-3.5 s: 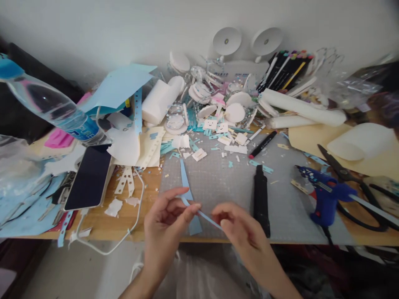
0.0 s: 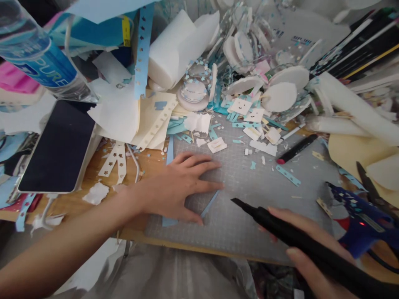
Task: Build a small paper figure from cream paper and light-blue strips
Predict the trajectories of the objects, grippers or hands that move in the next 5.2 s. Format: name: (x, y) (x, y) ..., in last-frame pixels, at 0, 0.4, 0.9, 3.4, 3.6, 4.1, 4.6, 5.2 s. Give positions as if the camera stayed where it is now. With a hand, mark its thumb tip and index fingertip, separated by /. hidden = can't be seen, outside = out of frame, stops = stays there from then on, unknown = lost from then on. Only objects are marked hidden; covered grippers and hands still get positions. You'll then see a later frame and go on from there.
small narrow light-blue paper strip: (209, 204) (208, 207) (208, 207) hidden (203, 221) (205, 220) (213, 207) (225, 190)
black utility knife: (305, 245) (263, 253) (258, 255) (296, 237) (286, 228) (273, 216) stops
left hand: (206, 224)/(226, 188) (198, 229)/(226, 192) (197, 229)/(225, 191) (209, 215)/(224, 196) (209, 202)/(215, 197) (208, 209)/(207, 201) (211, 210)/(209, 218) (229, 173)/(224, 183)
right hand: (284, 239)/(272, 216) (242, 239)/(238, 229) (238, 233)/(227, 228) (285, 212)/(282, 192) (288, 209)/(275, 189) (289, 215)/(275, 189) (292, 248)/(269, 241) (235, 192)/(237, 198)

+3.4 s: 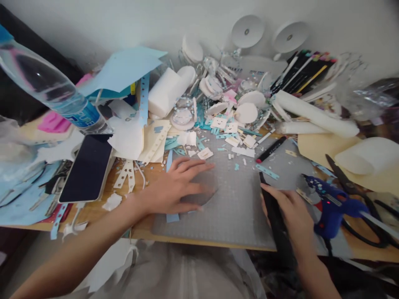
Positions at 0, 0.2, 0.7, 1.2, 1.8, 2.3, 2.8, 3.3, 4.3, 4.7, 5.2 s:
small narrow light-blue paper strip: hidden (196, 211) (198, 211) (203, 199) (209, 184) (201, 187) (210, 191) (212, 190) (215, 187) (218, 187) (212, 180)
black utility knife: (276, 220) (270, 215) (259, 207) stops
left hand: (202, 208)/(212, 192) (199, 195)/(204, 193) (200, 202)/(200, 197) (201, 202)/(202, 209) (208, 171)/(208, 180) (207, 187)/(205, 194) (210, 191)/(208, 198) (207, 181)/(215, 179) (210, 193)/(221, 168) (213, 191)/(226, 172) (205, 182)/(218, 162)
right hand: (266, 202)/(260, 185) (267, 199)/(258, 185) (272, 205)/(256, 184) (253, 215)/(232, 208) (217, 186)/(219, 190) (215, 190)/(214, 192) (215, 192)/(216, 196) (214, 183)/(216, 187) (212, 185)/(223, 186) (210, 188)/(221, 188) (219, 181)/(223, 179)

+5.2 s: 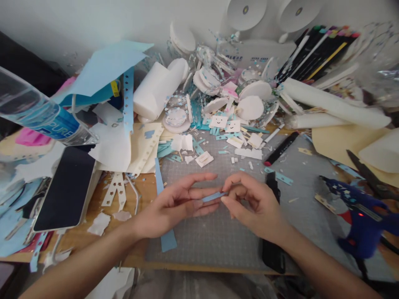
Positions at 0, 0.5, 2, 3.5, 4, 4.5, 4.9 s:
small narrow light-blue paper strip: (213, 197) (212, 201) (214, 205) outside (222, 277) (226, 245) (228, 228)
long tapered light-blue paper strip: (160, 186) (160, 186) (160, 186) (160, 186) (160, 186) (184, 245) (203, 269)
left hand: (204, 201)/(219, 175) (205, 203)/(211, 161) (210, 205)/(211, 213) outside/(181, 277) (214, 295)/(210, 261) (169, 296)/(197, 279) (196, 286)/(207, 257)
right hand: (222, 197)/(227, 195) (219, 199)/(220, 200) (220, 206)/(225, 212) (302, 271)/(283, 253) unknown

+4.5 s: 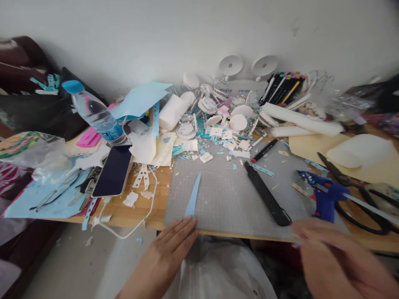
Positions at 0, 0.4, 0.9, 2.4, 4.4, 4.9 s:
small narrow light-blue paper strip: (219, 197) (222, 194) (221, 192) (217, 185) stops
long tapered light-blue paper strip: (193, 202) (205, 215) (204, 213) (191, 204) (223, 212) (236, 210)
black utility knife: (267, 194) (267, 194) (267, 194) (267, 194) (295, 201) (292, 200)
left hand: (181, 245)/(201, 234) (200, 236)/(208, 215) (204, 194)/(206, 195) (185, 188)/(179, 191) (217, 239)/(217, 214) (218, 235)/(217, 211)
right hand: (288, 231)/(287, 231) (224, 192)/(238, 191) (223, 190)/(234, 192) (238, 216)/(230, 211) (280, 189)/(299, 188) (279, 194)/(271, 189)

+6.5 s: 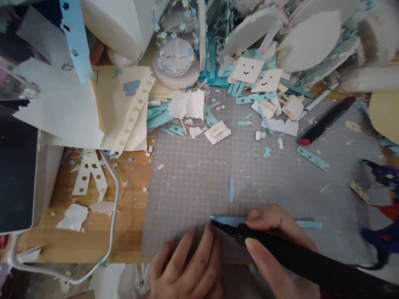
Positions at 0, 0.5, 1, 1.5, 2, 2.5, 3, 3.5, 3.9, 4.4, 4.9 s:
long tapered light-blue paper strip: (240, 221) (239, 221) (241, 220) (245, 224) (242, 222) (242, 221) (242, 221) (244, 222) (245, 222) (246, 227) (257, 230)
black utility knife: (302, 262) (308, 269) (312, 267) (331, 281) (330, 279) (327, 276) (329, 278) (335, 273) (333, 279) (351, 274) (376, 258)
left hand: (211, 261)/(220, 242) (211, 263)/(216, 241) (215, 260)/(221, 239) (205, 263)/(215, 235) (198, 263)/(212, 231) (199, 260)/(214, 229) (198, 257)/(212, 230) (200, 258)/(214, 230) (201, 259)/(214, 230) (200, 255)/(212, 229) (202, 264)/(218, 231)
right hand: (246, 235)/(256, 237) (243, 232)/(254, 237) (249, 235)/(259, 239) (261, 239)/(263, 243) (254, 235)/(259, 243) (249, 228)/(257, 239) (249, 230)/(257, 239) (257, 230)/(264, 239) (254, 234)/(265, 245) (276, 230)/(282, 240) (307, 211)/(323, 203)

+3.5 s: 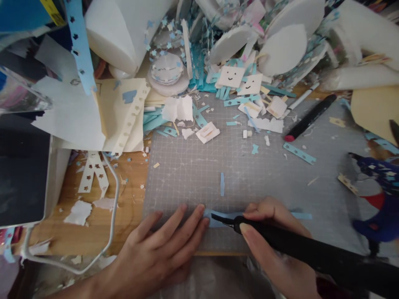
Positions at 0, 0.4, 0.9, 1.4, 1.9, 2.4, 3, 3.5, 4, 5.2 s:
long tapered light-blue paper strip: (235, 215) (236, 216) (238, 220) (244, 220) (251, 232) hidden hidden hidden hidden outside
black utility knife: (302, 248) (302, 254) (321, 251) (350, 239) (287, 207) (315, 205) stops
left hand: (194, 250)/(207, 223) (196, 251)/(208, 223) (195, 248)/(206, 223) (195, 253)/(208, 221) (207, 227)/(209, 231) unknown
right hand: (242, 218)/(248, 226) (239, 223)/(249, 231) (261, 219)/(267, 227) (290, 201)/(305, 193) (287, 195)/(274, 165) (287, 293)/(269, 272) unknown

